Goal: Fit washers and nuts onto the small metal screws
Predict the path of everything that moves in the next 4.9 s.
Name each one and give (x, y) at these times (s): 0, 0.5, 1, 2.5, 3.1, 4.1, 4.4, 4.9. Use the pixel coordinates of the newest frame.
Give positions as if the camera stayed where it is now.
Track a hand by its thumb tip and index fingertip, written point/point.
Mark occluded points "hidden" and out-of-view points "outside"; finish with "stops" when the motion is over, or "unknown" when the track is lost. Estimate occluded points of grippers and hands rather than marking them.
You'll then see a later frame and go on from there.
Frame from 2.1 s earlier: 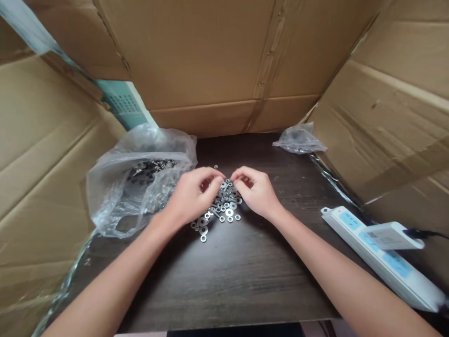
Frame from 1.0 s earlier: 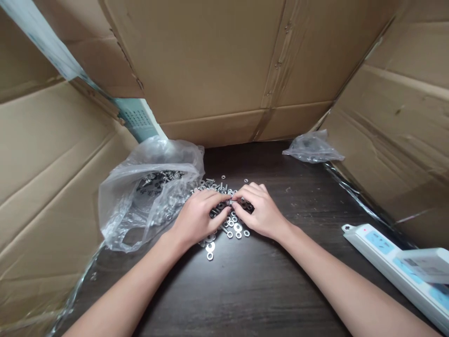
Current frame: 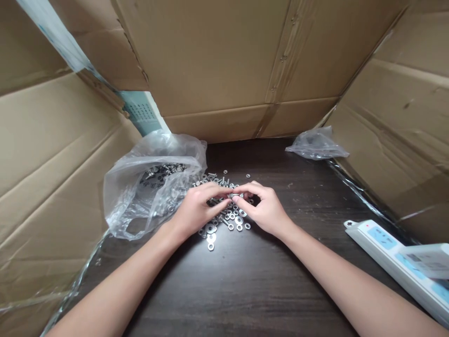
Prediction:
left hand: (230, 200)/(235, 193) (231, 201)/(235, 192) (232, 200)/(237, 189) (231, 204)/(229, 203) (226, 204)/(227, 201) stops
right hand: (235, 197)/(232, 193) (235, 196)/(232, 198) (238, 197)/(235, 194) (237, 197)/(233, 204) (235, 201)/(229, 198) stops

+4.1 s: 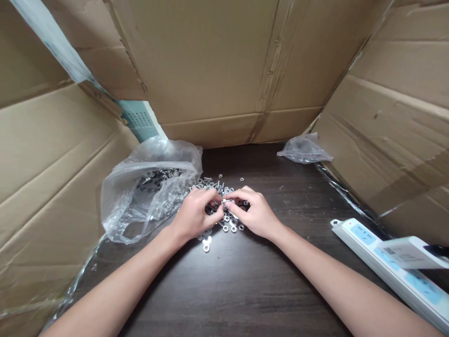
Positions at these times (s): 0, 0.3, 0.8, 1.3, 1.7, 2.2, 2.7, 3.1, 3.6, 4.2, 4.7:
right hand: (227, 202)/(223, 200) (229, 204)/(224, 202) (228, 203)/(224, 201) (228, 203)/(224, 203) (227, 203)/(225, 203) (228, 201)/(228, 208) (230, 205)/(230, 206) stops

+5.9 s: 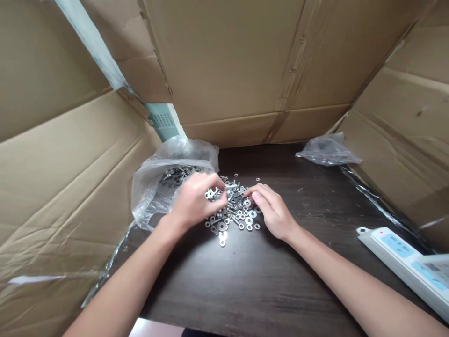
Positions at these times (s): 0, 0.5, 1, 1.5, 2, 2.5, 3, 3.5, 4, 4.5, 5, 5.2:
small metal screw: (227, 190) (175, 181) hidden hidden hidden hidden hidden hidden hidden hidden hidden hidden
small metal nut: (227, 190) (175, 181) hidden hidden hidden hidden hidden hidden hidden hidden hidden hidden
small metal screw: hidden hidden hidden (213, 193) (215, 191) (218, 197) (217, 192) (214, 185) (212, 181) (202, 173) (212, 179) (226, 190)
left hand: (220, 191)/(219, 192) (174, 184)/(171, 183) (223, 192)/(221, 192) (211, 197)/(217, 192) (216, 194)/(219, 190) (218, 198)/(219, 197) (217, 194)/(218, 195) (214, 188)/(217, 183) (212, 186)/(214, 178) (202, 177)/(205, 167) (212, 182)/(216, 172) (228, 193)/(230, 180)
right hand: (252, 193)/(245, 200) (252, 194)/(249, 196) (244, 200)/(237, 196) (247, 199)/(245, 202) (248, 198)/(246, 201) (250, 199)/(248, 203) (244, 203)/(237, 200) (235, 208)/(230, 202) (236, 206)/(231, 203) (212, 191)/(212, 193) (226, 193)/(225, 196) (242, 192)/(241, 195)

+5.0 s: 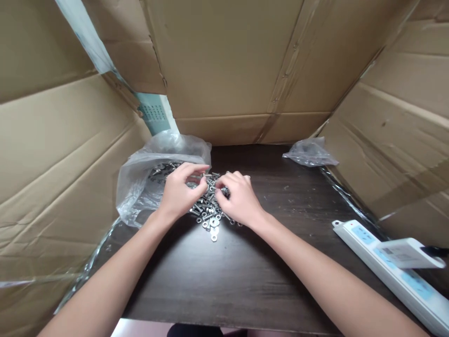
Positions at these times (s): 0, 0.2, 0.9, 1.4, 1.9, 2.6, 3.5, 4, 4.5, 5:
small metal screw: (206, 175) (220, 186) (227, 190) (227, 191) (230, 193) (222, 190) (226, 190) stops
small metal nut: hidden hidden hidden hidden hidden (245, 201) (236, 190) (234, 191) (230, 192) (231, 193)
left hand: (206, 178)/(211, 168) (222, 189)/(224, 176) (227, 196)/(229, 186) (227, 195)/(230, 185) (226, 196)/(231, 187) (221, 192)/(224, 187) (223, 195)/(230, 185) (224, 197)/(230, 183) (223, 196)/(229, 185) (225, 196)/(230, 181)
right hand: (219, 189)/(218, 193) (235, 188)/(234, 191) (234, 189)/(232, 189) (235, 192)/(228, 187) (234, 192)/(231, 190) (249, 201)/(247, 203) (237, 196)/(237, 192) (235, 191)/(233, 188) (231, 196)/(230, 191) (234, 194)/(229, 191)

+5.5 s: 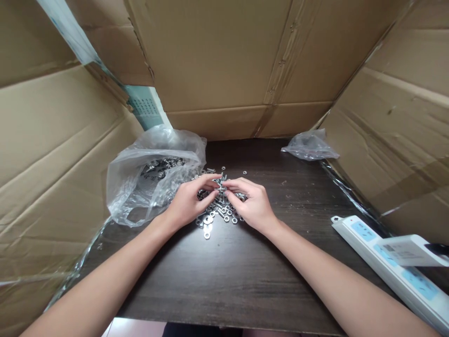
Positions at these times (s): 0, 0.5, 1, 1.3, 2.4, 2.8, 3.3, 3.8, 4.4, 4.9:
left hand: (217, 192)/(222, 178) (218, 190)/(220, 180) (219, 192)/(219, 185) (218, 190)/(217, 185) (220, 193)/(217, 190) stops
right hand: (227, 190)/(221, 186) (228, 190)/(221, 186) (229, 193)/(223, 189) (228, 192)/(224, 188) (225, 192)/(230, 198) (226, 194)/(237, 206) (230, 199)/(229, 195) (229, 195)/(227, 193) (226, 196)/(227, 194) (226, 195)/(230, 199)

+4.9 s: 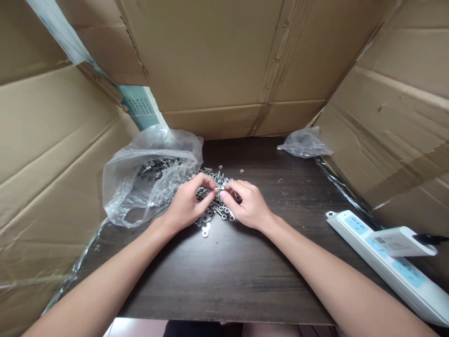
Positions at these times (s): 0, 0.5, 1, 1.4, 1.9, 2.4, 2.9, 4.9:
small metal screw: (220, 188) (222, 188) (222, 189) (221, 191) (218, 193) (217, 192) (218, 194) (216, 199)
small metal nut: (222, 188) (223, 187) (225, 187) (224, 189) (221, 192) (220, 192) (221, 193) (220, 199)
left hand: (215, 190)/(214, 189) (219, 193)/(221, 186) (219, 194)/(221, 186) (220, 197)/(219, 189) (216, 197)/(217, 194) (216, 196)/(217, 193) (216, 197)/(218, 194) (212, 201)/(216, 199)

